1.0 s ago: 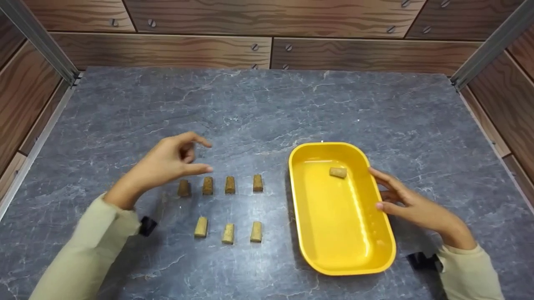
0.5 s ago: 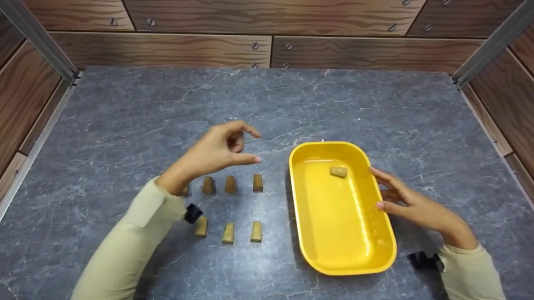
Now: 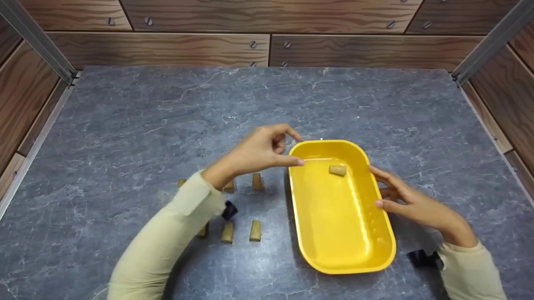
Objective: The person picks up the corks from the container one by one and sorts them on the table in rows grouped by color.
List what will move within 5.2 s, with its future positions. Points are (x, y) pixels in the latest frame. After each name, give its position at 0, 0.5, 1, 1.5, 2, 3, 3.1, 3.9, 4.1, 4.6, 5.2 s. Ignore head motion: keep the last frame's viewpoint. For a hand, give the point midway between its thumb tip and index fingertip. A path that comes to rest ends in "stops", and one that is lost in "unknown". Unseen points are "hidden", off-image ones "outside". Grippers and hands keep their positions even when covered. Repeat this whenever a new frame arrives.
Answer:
light tan cork: (337, 170) (337, 170) (337, 170) (337, 170) (340, 170) (344, 184) (345, 184) (353, 177) (356, 174) (335, 166) (272, 165)
left hand: (310, 157) (340, 162) (353, 169) (355, 172) (350, 172) (351, 186) (350, 186) (357, 184) (359, 181) (340, 173) (281, 173)

